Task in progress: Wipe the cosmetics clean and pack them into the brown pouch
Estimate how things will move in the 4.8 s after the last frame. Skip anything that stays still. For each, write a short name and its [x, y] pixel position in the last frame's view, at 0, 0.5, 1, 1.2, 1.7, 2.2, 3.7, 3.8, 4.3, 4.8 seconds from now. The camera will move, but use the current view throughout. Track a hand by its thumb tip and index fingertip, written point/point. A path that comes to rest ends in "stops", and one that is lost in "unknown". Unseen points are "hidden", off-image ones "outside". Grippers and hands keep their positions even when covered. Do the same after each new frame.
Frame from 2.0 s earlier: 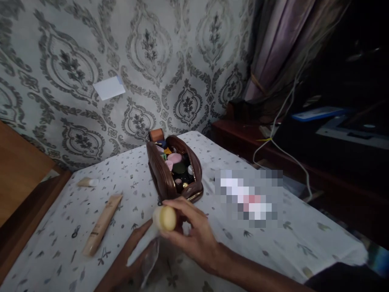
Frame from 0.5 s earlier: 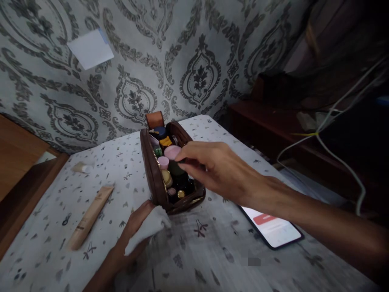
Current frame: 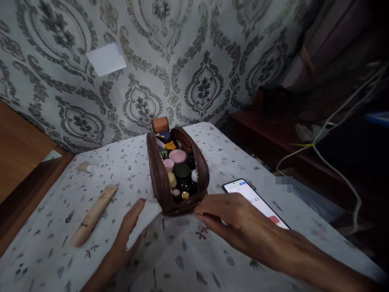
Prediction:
white wipe: [145, 221] [95, 236] [70, 194] [76, 198] [96, 209] [122, 224] [101, 210] [101, 212] [134, 245] [120, 239]
cream tube with white cap: [86, 167] [86, 167] [86, 167] [86, 167] [93, 166] [132, 219] [125, 227] [128, 229] [144, 235] [136, 233]
left hand: [143, 225]/[143, 203] [95, 228]/[105, 223] [71, 186]/[72, 183] [81, 173]/[82, 170] [87, 168]/[93, 164] [109, 231]/[133, 215] [97, 205]/[103, 199] [98, 207]/[103, 203] [130, 244]/[138, 238] [116, 236]/[125, 227]
right hand: [197, 214]/[201, 226] [160, 262]/[161, 276] [126, 256]/[123, 264] [133, 245]/[128, 247] [134, 243]/[129, 242] [139, 210]/[126, 215] [129, 247]/[123, 229] [132, 248]/[124, 230] [142, 244]/[143, 237] [140, 247]/[136, 241]

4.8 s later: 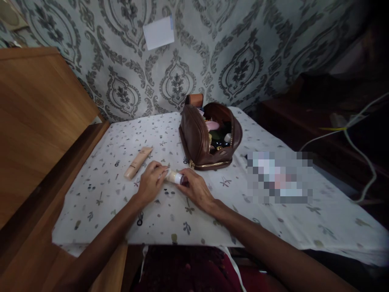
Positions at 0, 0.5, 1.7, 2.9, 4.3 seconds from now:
white wipe: [167, 174] [152, 171] [163, 180] [146, 172] [165, 177]
cream tube with white cap: [174, 177] [167, 175] [170, 182] [162, 178] [171, 162]
left hand: [166, 171]/[169, 169] [153, 163]/[154, 167] [163, 179]/[165, 176] [152, 168]/[152, 168] [163, 155]/[173, 162]
right hand: [179, 184]/[177, 179] [178, 183]/[173, 174] [172, 186]/[174, 179] [173, 183]/[176, 172] [179, 174]/[175, 174]

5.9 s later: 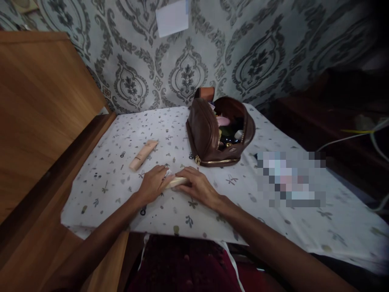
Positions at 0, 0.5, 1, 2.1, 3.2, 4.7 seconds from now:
white wipe: [168, 174] [158, 171] [168, 168] [174, 160] [174, 164] [168, 163]
cream tube with white cap: [175, 182] [171, 178] [180, 177] [198, 167] [204, 165] [226, 102]
left hand: [172, 172]/[169, 177] [163, 163]/[166, 162] [167, 168]/[173, 161] [180, 156]/[169, 151] [177, 166]/[182, 160] [179, 160]/[178, 161]
right hand: [176, 184]/[174, 176] [177, 185]/[177, 180] [178, 177]/[181, 176] [191, 172]/[189, 164] [203, 177]/[197, 165] [230, 107]/[232, 107]

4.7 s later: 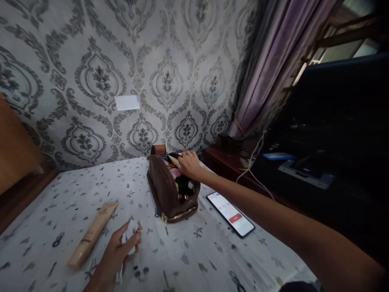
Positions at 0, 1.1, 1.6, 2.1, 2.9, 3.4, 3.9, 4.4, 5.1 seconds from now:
white wipe: [130, 236] [135, 237] [135, 237] [138, 236] [152, 168] [152, 168] [111, 201] [99, 223] [134, 255]
long peach cosmetic tube: [93, 235] [93, 235] [93, 235] [93, 235] [93, 235] [93, 235] [93, 235] [101, 239] [125, 263]
left hand: [143, 229]/[141, 227] [145, 235]/[143, 230] [148, 238]/[146, 235] [148, 236]/[145, 230] [155, 161]/[154, 160] [158, 163]/[158, 161] [117, 180]/[117, 184] [110, 229]/[100, 216] [131, 260]/[135, 248]

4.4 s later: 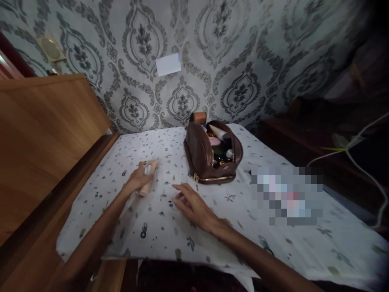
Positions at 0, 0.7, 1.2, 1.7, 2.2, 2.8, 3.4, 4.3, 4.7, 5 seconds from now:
white wipe: [147, 170] [170, 191] [161, 187] [147, 182] [178, 195] [146, 185] [152, 182] [174, 190] [150, 176] [170, 184]
long peach cosmetic tube: [148, 178] [163, 191] [167, 195] [164, 193] [160, 192] [162, 191] [163, 190] [162, 187] [163, 187] [165, 188]
left hand: [154, 175]/[147, 166] [168, 192]/[171, 187] [159, 184]/[161, 188] [145, 179]/[148, 179] [175, 197]/[178, 191] [145, 179]/[146, 182] [153, 176]/[154, 176] [175, 190]/[175, 184] [149, 174]/[150, 174] [168, 186]/[171, 179]
right hand: [175, 198]/[171, 187] [174, 206]/[174, 184] [175, 206]/[178, 181] [177, 203]/[176, 195] [176, 200]/[176, 197] [176, 197]/[175, 188] [179, 189]/[179, 197] [179, 196]/[179, 193] [179, 197]/[177, 186] [177, 194]/[177, 189]

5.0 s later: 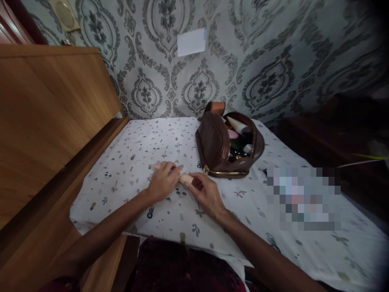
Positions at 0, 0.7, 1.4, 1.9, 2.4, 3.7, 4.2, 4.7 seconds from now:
white wipe: [181, 172] [158, 160] [156, 154] [202, 176] hidden [181, 177] [158, 162] [157, 145]
long peach cosmetic tube: [178, 175] [175, 173] [176, 169] [175, 159] [183, 160] [194, 151] [183, 175] [180, 171]
left hand: [179, 174]/[182, 167] [156, 150]/[157, 160] [156, 139]/[159, 148] [199, 177]/[200, 178] unknown
right hand: [187, 183]/[188, 178] [188, 177]/[191, 184] [191, 175]/[188, 181] [194, 179]/[195, 180] [191, 177]/[185, 170] [187, 183]/[191, 172] [198, 179]/[195, 169] [187, 185]/[189, 171]

